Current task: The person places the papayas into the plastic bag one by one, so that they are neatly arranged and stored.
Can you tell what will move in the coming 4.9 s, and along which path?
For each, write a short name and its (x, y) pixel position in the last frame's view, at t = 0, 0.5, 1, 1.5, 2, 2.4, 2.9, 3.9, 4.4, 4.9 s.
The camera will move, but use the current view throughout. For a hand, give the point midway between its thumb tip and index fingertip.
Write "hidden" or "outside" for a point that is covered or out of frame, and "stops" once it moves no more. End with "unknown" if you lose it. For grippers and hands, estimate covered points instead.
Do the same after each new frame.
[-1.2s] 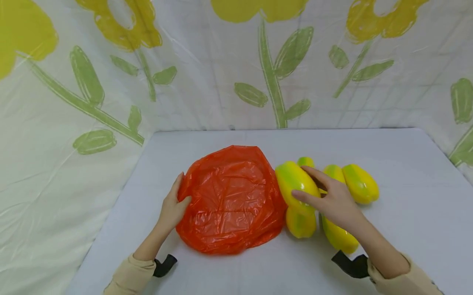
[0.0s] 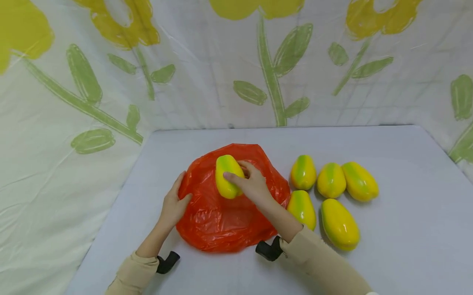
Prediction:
yellow-green papaya: (230, 176) (218, 180) (214, 175) stops
right hand: (228, 168) (219, 172) (213, 170) (213, 172) (212, 171) (214, 169) (221, 166) (279, 179) (328, 199) (340, 206)

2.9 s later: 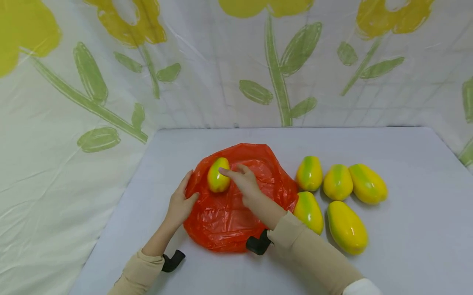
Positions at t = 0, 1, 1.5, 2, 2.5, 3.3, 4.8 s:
yellow-green papaya: (347, 227) (347, 227) (347, 227) (347, 227) (347, 227) (349, 226) (301, 189)
right hand: (227, 166) (287, 180) (336, 202) (347, 208) (342, 216) (345, 217) (298, 183)

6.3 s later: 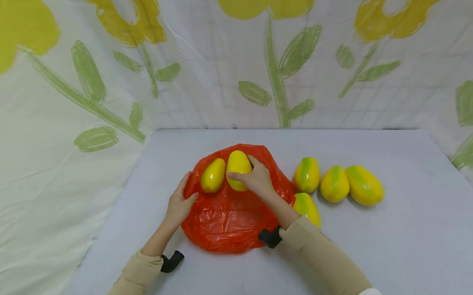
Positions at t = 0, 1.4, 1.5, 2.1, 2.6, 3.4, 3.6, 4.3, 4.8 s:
right hand: (237, 164) (233, 165) (234, 163) (231, 151) (245, 175) (293, 204) (295, 207) (294, 209) (299, 204)

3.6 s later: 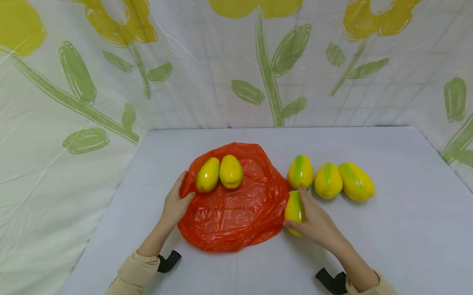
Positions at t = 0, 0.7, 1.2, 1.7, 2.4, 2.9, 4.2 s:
yellow-green papaya: (296, 213) (297, 211) (300, 207) (289, 189) (260, 172) (254, 172) (254, 170)
right hand: (289, 204) (288, 207) (293, 202) (286, 183) (259, 168) (253, 168) (254, 164)

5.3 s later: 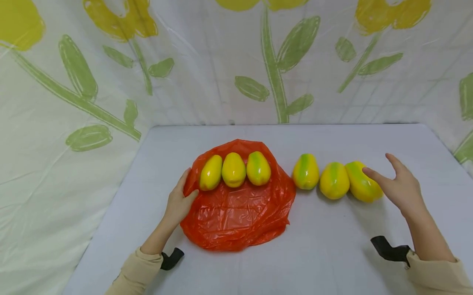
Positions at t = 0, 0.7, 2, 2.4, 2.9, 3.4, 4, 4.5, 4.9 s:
yellow-green papaya: (364, 182) (363, 182) hidden (360, 174) (325, 173) (282, 180) (233, 204) (217, 215) (209, 216)
right hand: (376, 160) (368, 172) unknown

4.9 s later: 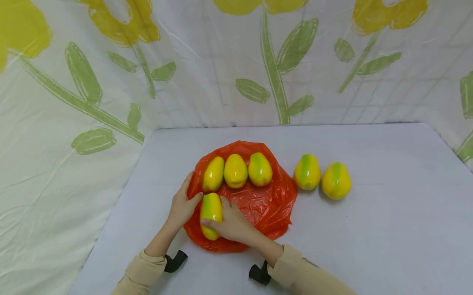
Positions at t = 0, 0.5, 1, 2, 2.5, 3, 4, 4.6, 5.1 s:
yellow-green papaya: (336, 181) (336, 181) (336, 181) (336, 181) (336, 181) (335, 180) (338, 179) (325, 173) (303, 178)
right hand: (208, 208) (205, 207) (208, 210) (245, 186) (321, 159) (336, 170) (339, 170) (326, 164) (301, 171)

